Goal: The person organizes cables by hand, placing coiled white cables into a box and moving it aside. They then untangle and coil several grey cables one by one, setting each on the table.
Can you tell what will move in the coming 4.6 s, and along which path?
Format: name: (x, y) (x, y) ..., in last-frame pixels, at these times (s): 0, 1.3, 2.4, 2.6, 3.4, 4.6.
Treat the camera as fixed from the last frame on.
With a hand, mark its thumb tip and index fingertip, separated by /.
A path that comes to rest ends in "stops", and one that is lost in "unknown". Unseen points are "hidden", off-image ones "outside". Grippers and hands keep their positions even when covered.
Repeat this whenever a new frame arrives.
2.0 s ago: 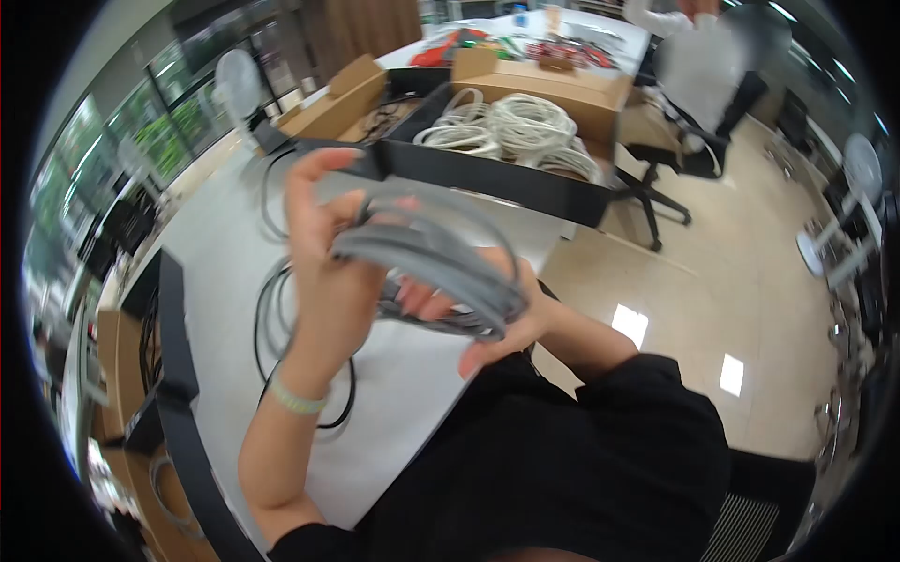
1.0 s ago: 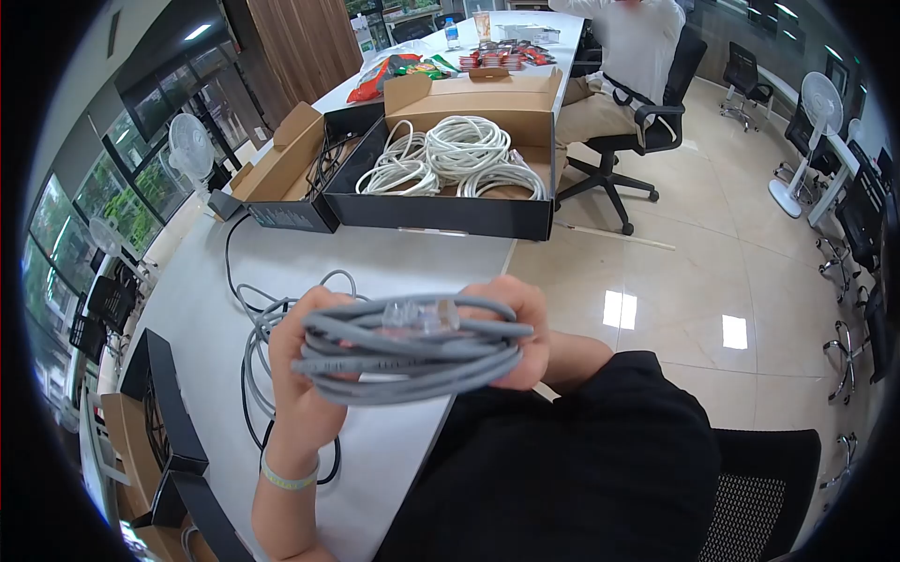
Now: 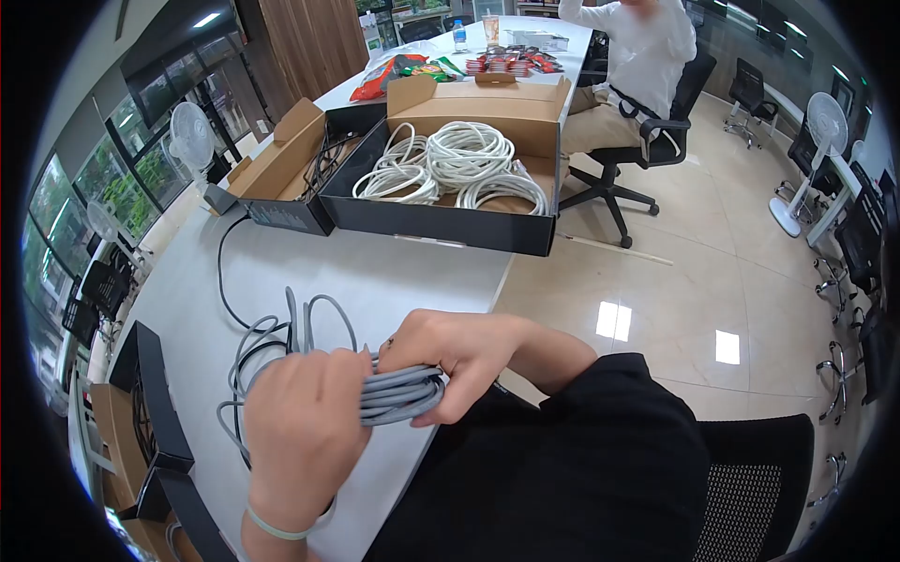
long grey network cable: (394, 393) (372, 321) (349, 268) (351, 255) (366, 291) (631, 170)
left hand: (356, 377)/(349, 386) (353, 360)/(337, 301) (328, 314)/(258, 237) (336, 302)/(331, 279) (340, 357)/(310, 286) (114, 350)/(118, 355)
right hand: (426, 431)/(417, 404) (418, 353)/(421, 341) (418, 269)/(412, 262) (415, 255)/(408, 257) (382, 282)/(370, 258) (672, 157)/(670, 159)

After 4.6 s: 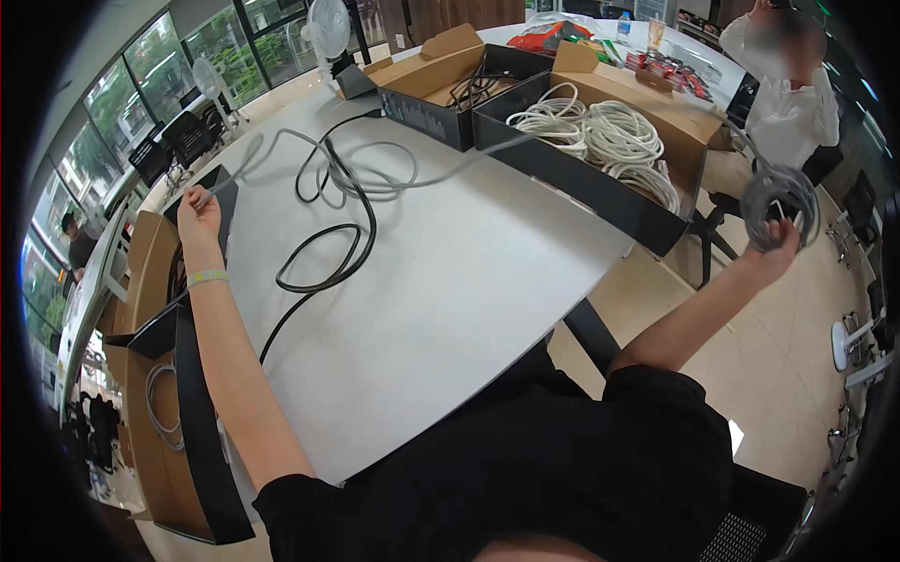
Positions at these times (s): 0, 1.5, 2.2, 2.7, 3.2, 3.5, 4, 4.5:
long grey network cable: (779, 208) (728, 182) (717, 172) (593, 173) (508, 163) (477, 181) (540, 157) (554, 215)
left hand: (187, 181)/(190, 187) (165, 143)/(169, 126) (188, 122)/(180, 121) (529, 306)/(490, 155) (463, 170)/(459, 160) (438, 178)/(416, 139) (519, 226)/(485, 101) (546, 271)/(517, 214)
right hand: (789, 224)/(788, 225) (765, 178)/(767, 186) (746, 164)/(756, 163) (621, 164)/(629, 148) (541, 186)/(523, 179) (504, 205)/(521, 132) (602, 165)/(598, 196) (553, 229)/(489, 218)

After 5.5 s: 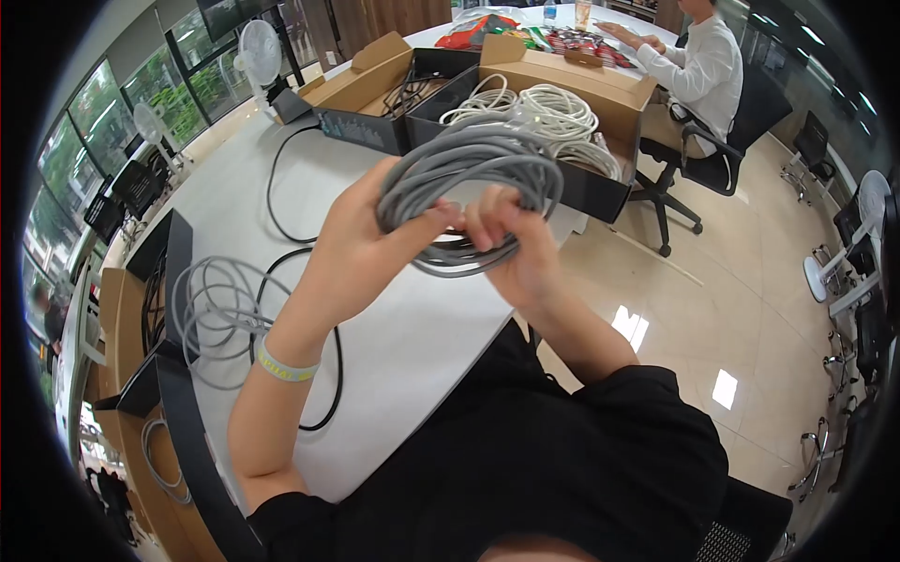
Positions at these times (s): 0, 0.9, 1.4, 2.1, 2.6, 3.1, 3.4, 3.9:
long grey network cable: (471, 185) (397, 357) (410, 363) (404, 267) (376, 293) (378, 301) (397, 270) (399, 290)
left hand: (447, 216)/(439, 185) (385, 343)/(366, 343) (401, 365)/(368, 346) (355, 277)/(358, 246) (366, 310)/(366, 282) (371, 301)/(356, 280) (396, 314)/(363, 266) (429, 370)/(367, 335)
right hand: (502, 209)/(505, 219) (570, 319)/(567, 285) (584, 331)/(578, 290) (408, 284)/(369, 212) (412, 292)/(381, 281) (424, 308)/(393, 284) (441, 262)/(428, 247) (431, 283)/(434, 302)

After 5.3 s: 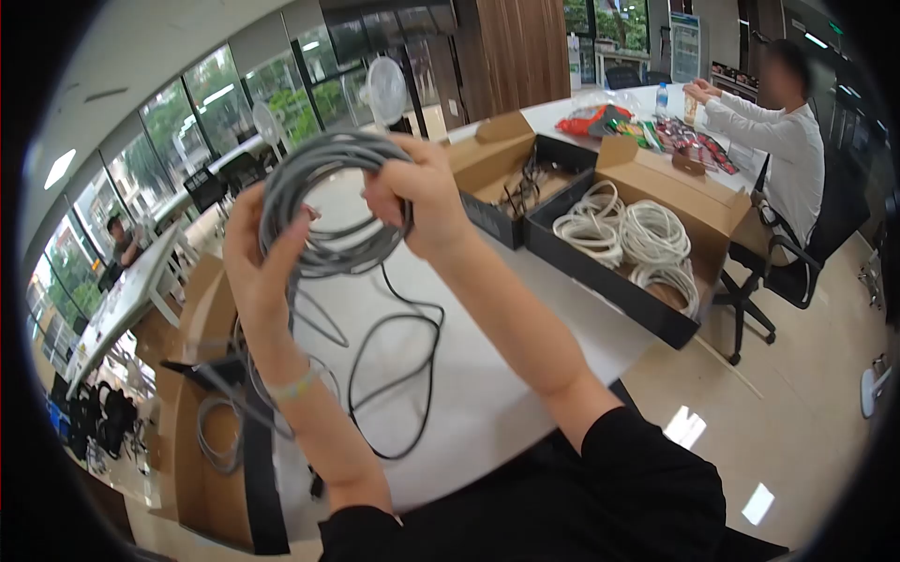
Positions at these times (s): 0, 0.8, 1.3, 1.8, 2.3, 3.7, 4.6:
long grey network cable: (335, 202) (324, 241) (338, 210) (259, 254) (298, 250) (541, 118) (330, 196)
left hand: (306, 224)/(288, 183) (305, 237)/(284, 191) (319, 221)/(256, 178) (245, 247)/(237, 222) (290, 250)/(278, 218) (233, 202)/(247, 181) (310, 197)/(313, 200)
right hand: (377, 180)/(377, 188) (337, 225)/(332, 172) (345, 184)/(357, 166) (298, 229)/(321, 148) (338, 250)/(332, 230) (563, 103)/(564, 102) (350, 186)/(357, 165)

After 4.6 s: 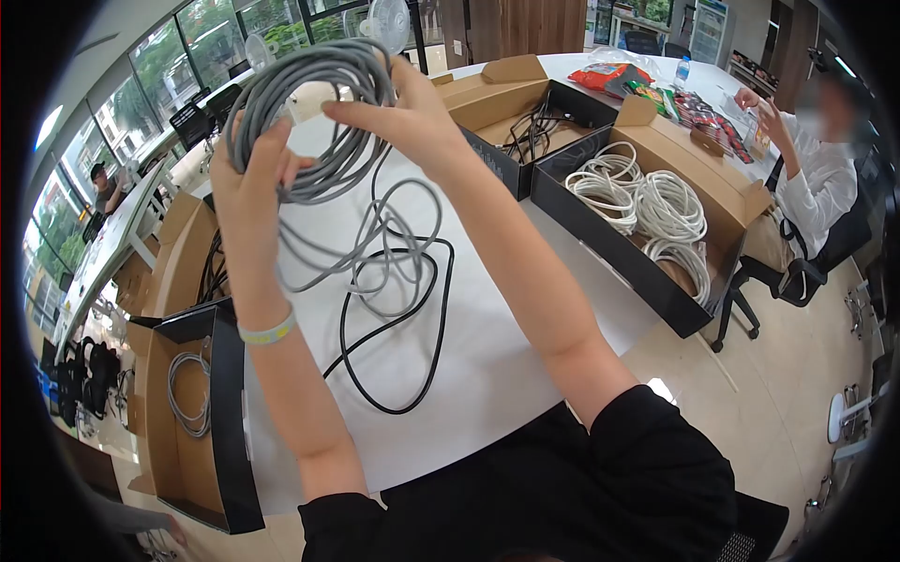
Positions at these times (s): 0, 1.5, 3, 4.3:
long grey network cable: (309, 121) (601, 45) (528, 41) (512, 74)
left hand: (281, 120)/(286, 125) (265, 155)/(273, 151) (331, 169)/(325, 126) (229, 134)/(244, 134)
right hand: (336, 110)/(348, 87) (627, 49)/(637, 79) (563, 1)/(565, 16) (532, 48)/(545, 59)

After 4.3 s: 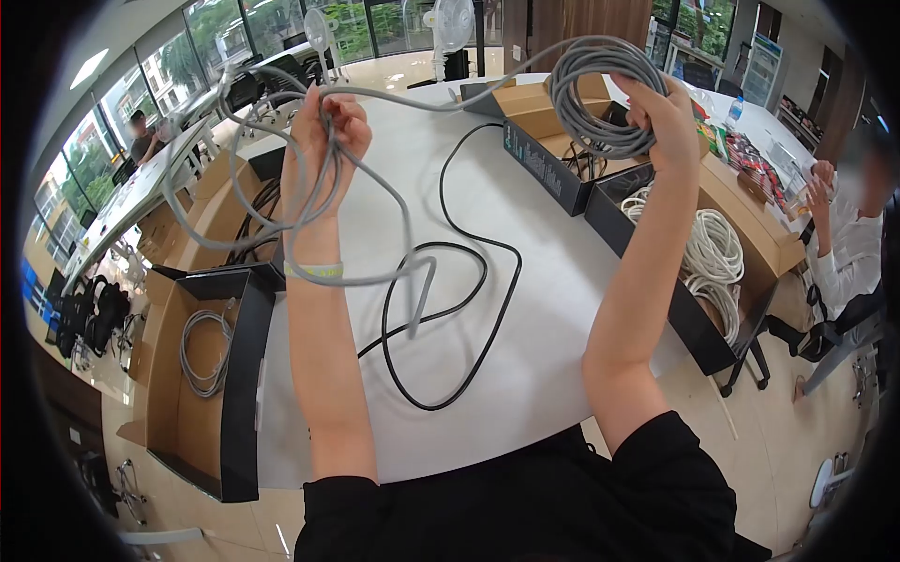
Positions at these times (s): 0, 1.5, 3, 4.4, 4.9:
long grey network cable: (607, 96) (572, 87) (506, 134) (424, 186) (227, 124)
left hand: (305, 95)/(322, 99) (483, 260)/(467, 192) (425, 112)/(400, 63) (407, 158)/(392, 142) (191, 131)/(200, 137)
right hand: (622, 73)/(631, 85) (599, 29)/(597, 29) (500, 125)/(505, 110) (440, 148)/(423, 122) (504, 144)/(510, 108)

